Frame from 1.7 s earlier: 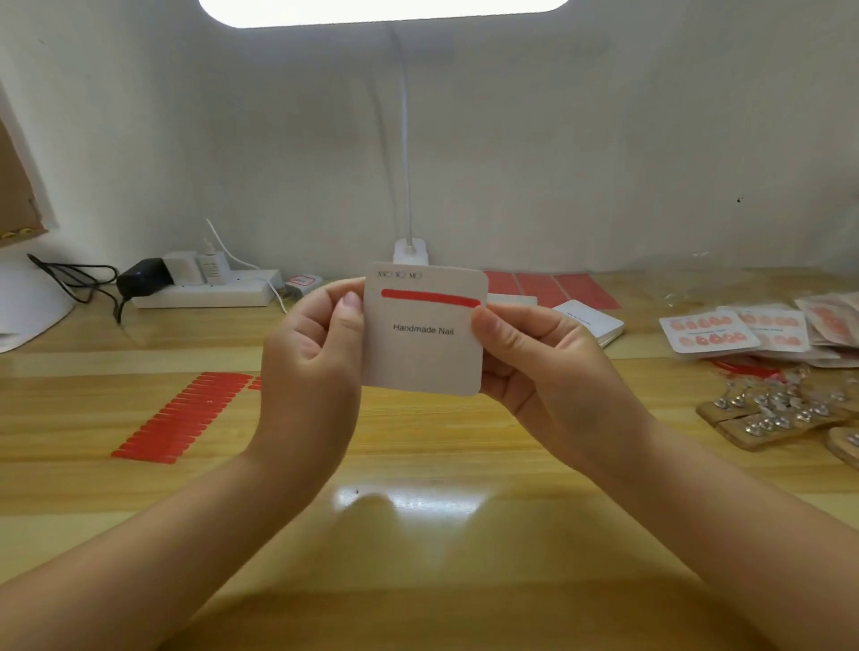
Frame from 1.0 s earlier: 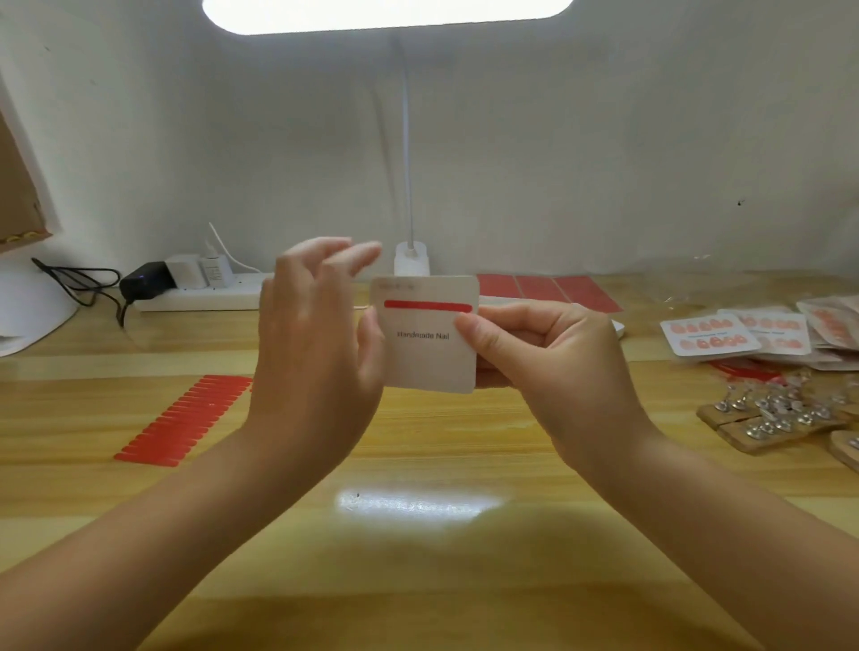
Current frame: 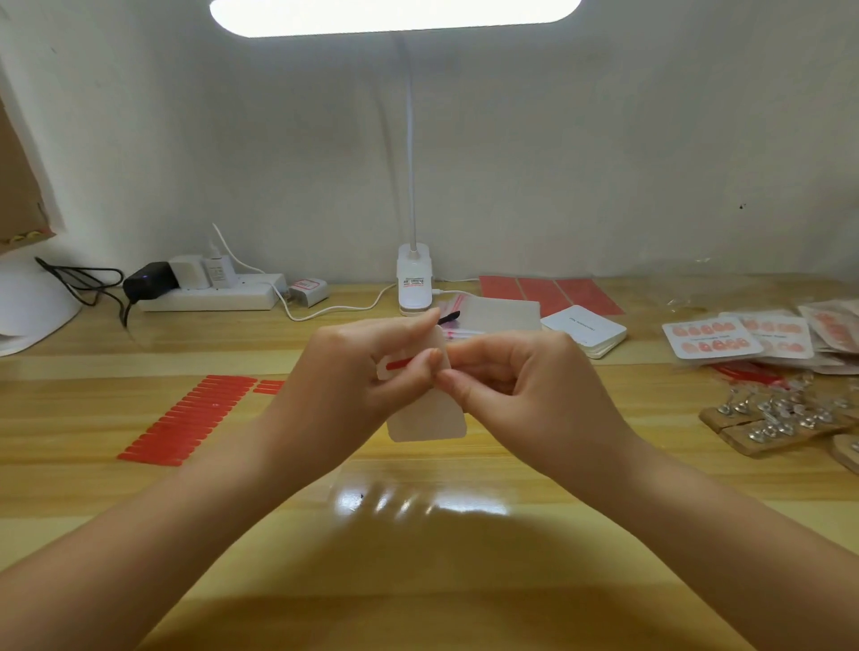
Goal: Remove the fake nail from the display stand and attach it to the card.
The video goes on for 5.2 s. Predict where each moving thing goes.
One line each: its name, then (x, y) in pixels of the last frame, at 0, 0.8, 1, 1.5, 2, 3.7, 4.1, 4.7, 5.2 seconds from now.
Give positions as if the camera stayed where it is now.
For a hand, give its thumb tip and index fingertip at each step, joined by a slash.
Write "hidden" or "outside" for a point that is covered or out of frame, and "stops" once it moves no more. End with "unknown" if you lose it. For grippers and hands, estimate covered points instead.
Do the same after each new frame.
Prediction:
white Handmade Nail card: (425, 389) (426, 388) (422, 395) (413, 403) (416, 396) hidden hidden (442, 444) (454, 419)
red tape backing strip: (401, 362) (395, 365) (405, 362) (431, 356) hidden hidden hidden (711, 388) (711, 388)
left hand: (439, 353)/(445, 302) (444, 352)/(436, 344) (442, 350)/(435, 347) (423, 346)/(416, 339) (429, 346)/(436, 338) unknown

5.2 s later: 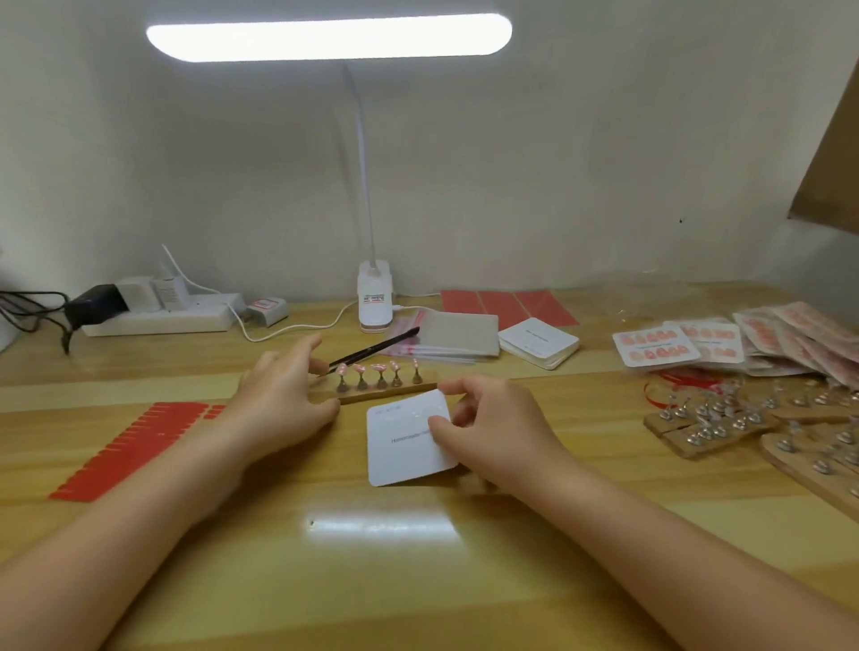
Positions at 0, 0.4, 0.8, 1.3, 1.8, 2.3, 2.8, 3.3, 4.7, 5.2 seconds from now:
white Handmade Nail card: (409, 436) (421, 453) (421, 453) (421, 453) (421, 453) (421, 453) (421, 453) (421, 453) (447, 471) (438, 443)
narrow wooden display stand: (383, 392) (397, 390) (400, 393) (405, 398) (411, 404) (431, 401) (464, 398) stops
metal nail holder peg: (342, 384) (356, 381) (413, 406) (426, 398) (431, 391) (429, 388) (427, 384) (425, 397) (418, 393) hidden
metal nail holder peg: (361, 381) (376, 379) (385, 382) (399, 385) (415, 389) (418, 390) (422, 392) (422, 392) (422, 392) hidden
pink fake nail: (341, 368) (356, 365) (423, 387) (424, 388) (427, 382) (420, 389) (373, 373) (407, 384) hidden (422, 383)
pink fake nail: (360, 368) (375, 365) (440, 379) (427, 377) (415, 375) (418, 376) (421, 378) (421, 378) (421, 378) hidden
left hand: (339, 397)/(319, 328) (367, 387)/(348, 327) (438, 418)/(414, 354) (433, 422)/(418, 364) (404, 389)/(398, 354) (420, 395)/(425, 380) (366, 358)/(380, 372) (401, 378)/(417, 386) (404, 395)/(416, 382) (415, 388)/(427, 367)
right hand: (432, 412)/(435, 380) (444, 409)/(444, 395) (420, 393)/(414, 400) (419, 391)/(419, 418) (426, 389)/(428, 393) (420, 399)/(418, 399) (423, 390)/(426, 395) (420, 399)/(422, 406) (426, 496)/(431, 424) (414, 466)/(407, 396)

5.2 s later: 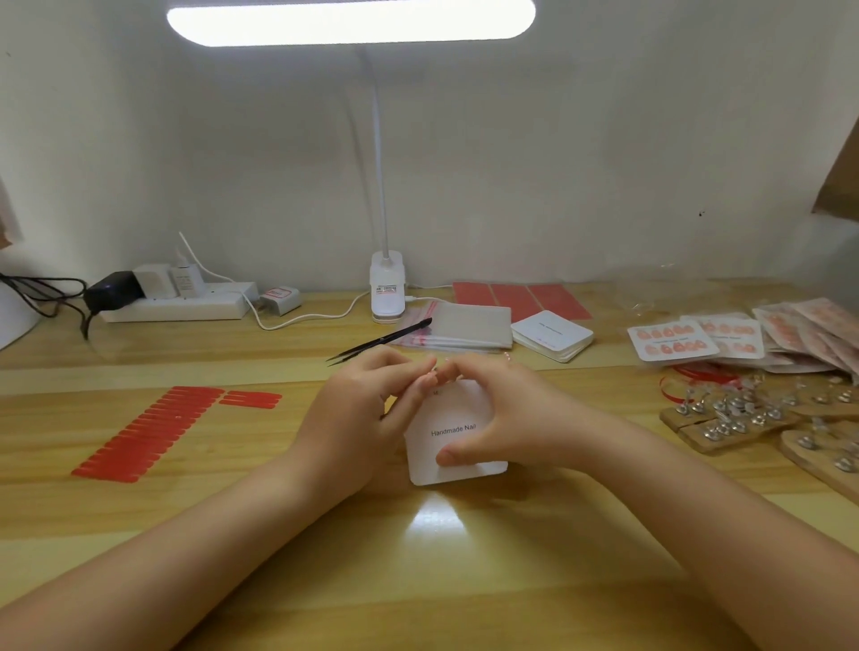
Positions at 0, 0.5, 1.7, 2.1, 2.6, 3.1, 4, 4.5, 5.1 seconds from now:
white Handmade Nail card: (452, 432) (446, 396) (451, 318) (449, 325) (455, 328) (458, 340) (449, 447) stops
narrow wooden display stand: (484, 384) (484, 384) (484, 384) (484, 384) (484, 384) (484, 384) (484, 384) (484, 384) (446, 404)
metal nail holder peg: (445, 378) (445, 378) (445, 378) (445, 378) (445, 378) (445, 378) (445, 378) (445, 378) (444, 397)
pink fake nail: (436, 372) (428, 340) (401, 264) (416, 279) (415, 287) (422, 312) (419, 400) (417, 442) (417, 442)
pink fake nail: (445, 364) (445, 364) (445, 364) (445, 364) (445, 364) (445, 364) (445, 364) (445, 364) (452, 381)
left hand: (429, 377)/(441, 356) (414, 336)/(427, 335) (393, 274)/(392, 245) (409, 285)/(407, 262) (413, 297)/(406, 288) (437, 311)/(436, 318) (434, 416)/(420, 406) (426, 392)/(418, 342) (441, 402)/(440, 351)
right hand: (428, 454)/(421, 384) (423, 419)/(418, 347) (428, 333)/(452, 254) (428, 339)/(437, 255) (436, 339)/(436, 260) (453, 352)/(441, 280) (443, 444)/(440, 392) (470, 380)/(470, 396) (458, 378)/(451, 385)

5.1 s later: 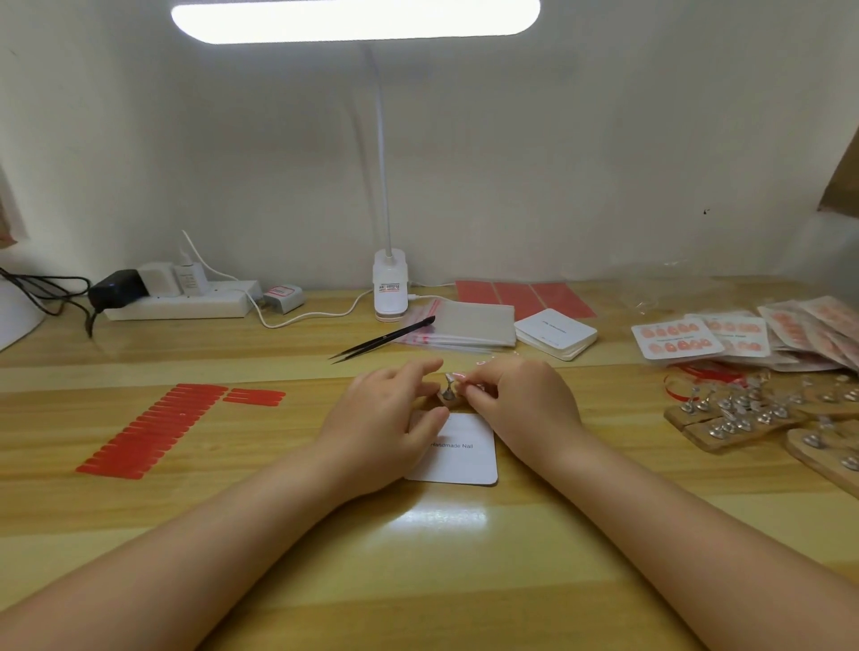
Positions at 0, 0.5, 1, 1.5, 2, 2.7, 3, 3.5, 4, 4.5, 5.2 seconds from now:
metal nail holder peg: (450, 393) (473, 375) (463, 375) hidden hidden (439, 388) stops
pink fake nail: (458, 377) (470, 363) (462, 364) (441, 384) (441, 384) (431, 377) (429, 374) (432, 372) (428, 373) (424, 374) (426, 366)
left hand: (445, 400)/(444, 349) (441, 399)/(450, 343) (438, 385)/(440, 342) (443, 390)/(436, 382) (435, 388)/(435, 383) (423, 367)/(431, 386) (421, 368)/(437, 382) (431, 372)/(445, 370) (442, 385)/(445, 377) (428, 372)/(429, 339) (429, 364)/(416, 341)
right hand: (462, 376)/(455, 383) (467, 369)/(470, 378) (461, 375)/(460, 370) (445, 393)/(442, 389) stops

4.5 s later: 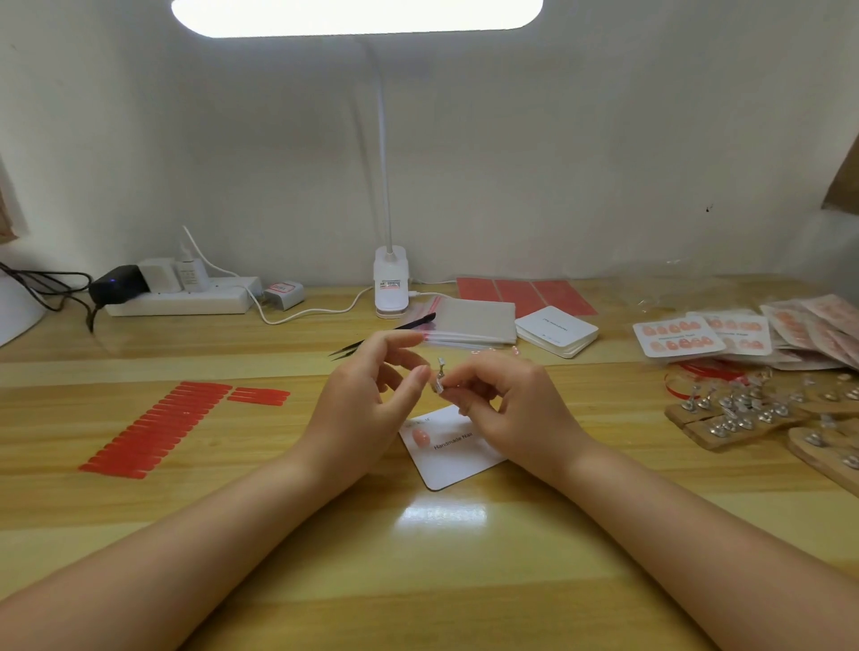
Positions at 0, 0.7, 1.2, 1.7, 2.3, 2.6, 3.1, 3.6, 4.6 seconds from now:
metal nail holder peg: (438, 384) (438, 379) (437, 366) (485, 332) (465, 354) (457, 363) hidden hidden hidden
pink fake nail: (424, 370) (426, 363) (424, 350) (366, 312) (379, 343) (391, 352) (413, 354) hidden hidden
black tweezers: (396, 330) (396, 330) (396, 330) (396, 330) (396, 330) (396, 330) (396, 330) (396, 330) (403, 278)
left hand: (428, 369)/(430, 335) (429, 360)/(416, 337) (422, 344)/(392, 323) (372, 308)/(348, 294) (380, 344)/(373, 331) (395, 352)/(384, 342) (410, 350)/(404, 322) (376, 322)/(380, 294) (381, 302)/(384, 298)
right hand: (443, 387)/(441, 388) (445, 388)/(442, 384) (443, 379)/(443, 377) (478, 345)/(481, 348) (462, 352)/(465, 363) (454, 360)/(462, 380) (418, 367)/(413, 359) (444, 344)/(444, 352) (444, 362)/(440, 353)

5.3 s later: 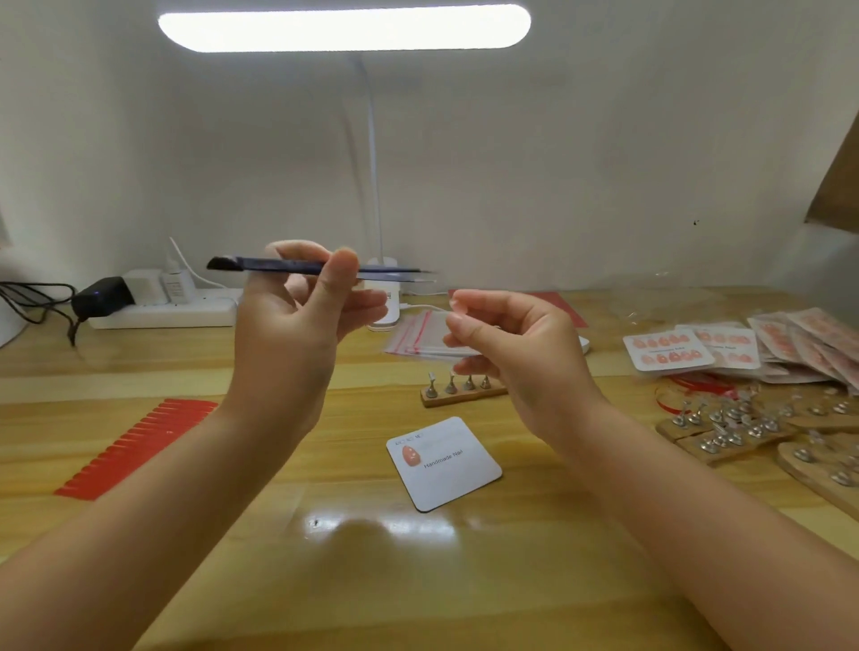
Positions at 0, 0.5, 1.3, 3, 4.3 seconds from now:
pink fake nail: (452, 305) (473, 277) (460, 271) (451, 296) (449, 296)
left hand: (348, 251)/(334, 254) (386, 262)/(373, 244) (420, 299)/(413, 285) (405, 308)/(422, 295) (429, 329)/(433, 328)
right hand: (448, 321)/(451, 298) (475, 280)/(476, 268) (453, 285)/(461, 261) (456, 305)/(454, 296) (449, 307)/(447, 301)

